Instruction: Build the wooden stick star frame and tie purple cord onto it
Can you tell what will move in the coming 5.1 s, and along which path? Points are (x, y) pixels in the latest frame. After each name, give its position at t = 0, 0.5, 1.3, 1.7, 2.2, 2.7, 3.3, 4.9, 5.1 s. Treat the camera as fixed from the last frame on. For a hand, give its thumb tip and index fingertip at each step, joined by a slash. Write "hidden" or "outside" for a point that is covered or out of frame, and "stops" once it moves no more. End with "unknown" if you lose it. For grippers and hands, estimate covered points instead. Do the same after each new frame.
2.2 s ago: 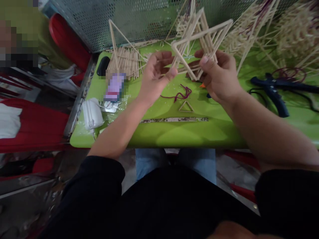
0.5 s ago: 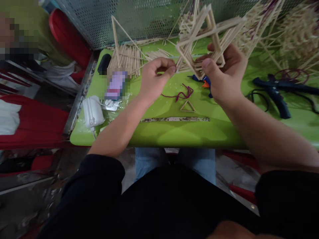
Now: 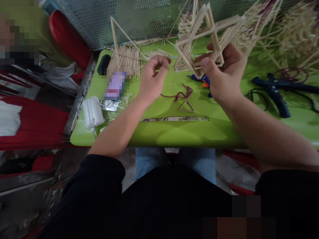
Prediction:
layered wooden stick star frame: (205, 40) (202, 45) (206, 40) (196, 50) (186, 62) (186, 62) (187, 61) (193, 56) (190, 54)
left hand: (171, 61)/(168, 69) (181, 70)/(171, 72) (166, 59)/(162, 70) (161, 49)/(160, 67) (172, 57)/(170, 66) unknown
right hand: (202, 61)/(207, 54) (199, 66)/(206, 51) (202, 61)/(206, 52) (197, 69)/(199, 58) (185, 80)/(191, 62) (185, 81)/(193, 60) (188, 77)/(193, 61) (198, 55)/(195, 69) (201, 53)/(196, 66)

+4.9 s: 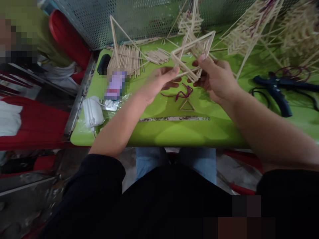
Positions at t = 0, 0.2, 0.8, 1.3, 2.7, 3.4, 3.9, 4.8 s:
layered wooden stick star frame: (193, 55) (190, 53) (185, 46) (185, 46) (188, 40) (189, 47) (194, 56) (189, 46)
left hand: (181, 63)/(177, 73) (184, 66)/(181, 73) (175, 58)/(177, 67) (173, 59)/(175, 67) (180, 60)/(174, 62) (185, 65)/(174, 64) (187, 78)/(177, 67) (181, 69)/(174, 63)
right hand: (198, 54)/(195, 68) (202, 52)/(196, 65) (193, 61)/(202, 60) (205, 50)/(210, 59) (213, 47)/(218, 56) (201, 58)/(210, 56) (201, 57)/(208, 63) (201, 53)/(209, 60)

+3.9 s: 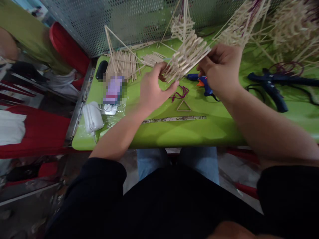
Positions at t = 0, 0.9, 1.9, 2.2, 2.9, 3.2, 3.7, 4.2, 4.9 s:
layered wooden stick star frame: (186, 58) (180, 49) (183, 57) (180, 50) (175, 46) (176, 46) (175, 44) (172, 41) (154, 34)
left hand: (181, 80)/(170, 70) (174, 72)/(167, 66) (179, 78)/(169, 69) (173, 68)/(168, 67) (167, 62)/(167, 68) (168, 63)/(167, 66) (164, 61)/(165, 66) (159, 56)/(165, 65) (133, 45)/(151, 59)
right hand: (193, 59)/(201, 65) (192, 55)/(201, 62) (187, 75)/(181, 74) (193, 63)/(196, 54) (185, 62)/(191, 73) (192, 58)/(200, 66) (202, 48)/(207, 59) (200, 53)/(207, 59) (200, 59)/(203, 63)

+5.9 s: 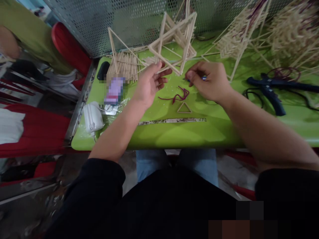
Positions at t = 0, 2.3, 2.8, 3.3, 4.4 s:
layered wooden stick star frame: (174, 43) (166, 55) (160, 77) stops
left hand: (156, 55)/(163, 66) (159, 61)/(161, 71) (160, 71)/(152, 74) (179, 112)/(172, 105) (181, 113)/(175, 108)

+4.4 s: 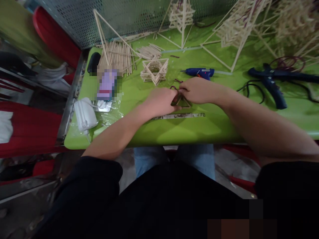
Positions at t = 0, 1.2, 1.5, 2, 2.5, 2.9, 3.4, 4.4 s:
small wooden stick triangle: (183, 102) (184, 105) (185, 105) (186, 90) (187, 72) (189, 68) (165, 62) (166, 68)
purple cord: (176, 88) (176, 88) (176, 88) (176, 88) (176, 88) (176, 88) (179, 87) (183, 68)
left hand: (179, 108)/(172, 103) (181, 111)/(173, 104) (180, 109)/(173, 104) (178, 101)/(180, 91) (186, 75)/(181, 76) (183, 71)/(177, 75) (165, 56)/(165, 67) (154, 47)/(168, 70)
right hand: (181, 91)/(182, 97) (182, 94)/(182, 99) (181, 93)/(186, 98) (188, 86)/(187, 82) (188, 62)/(197, 59) (192, 59)/(200, 54) (175, 74)/(179, 76) (188, 54)/(193, 61)

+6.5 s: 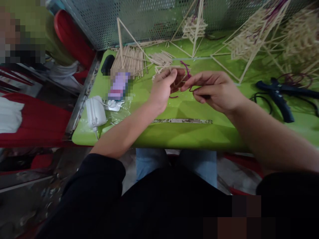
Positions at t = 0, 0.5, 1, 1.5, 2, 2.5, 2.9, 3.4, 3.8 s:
small wooden stick triangle: (174, 77) (176, 77) (177, 75) (185, 79) (180, 77) (182, 79) (181, 78) (178, 75) (176, 75)
purple cord: (188, 77) (182, 80) (188, 80) (192, 86) (190, 82) (190, 85) (192, 82) (193, 80) (192, 83)
left hand: (176, 68)/(182, 73) (174, 70)/(182, 74) (181, 76)/(184, 73) (191, 83)/(186, 71) (185, 81)/(185, 74) (188, 82)/(185, 76) (189, 80)/(184, 77) stops
right hand: (189, 94)/(188, 86) (187, 91)/(184, 87) (186, 83)/(193, 85) (182, 89)/(189, 89) (186, 85)/(194, 83) (184, 86)/(191, 89) (187, 81)/(195, 87) (187, 85)/(196, 85) (187, 91)/(194, 86)

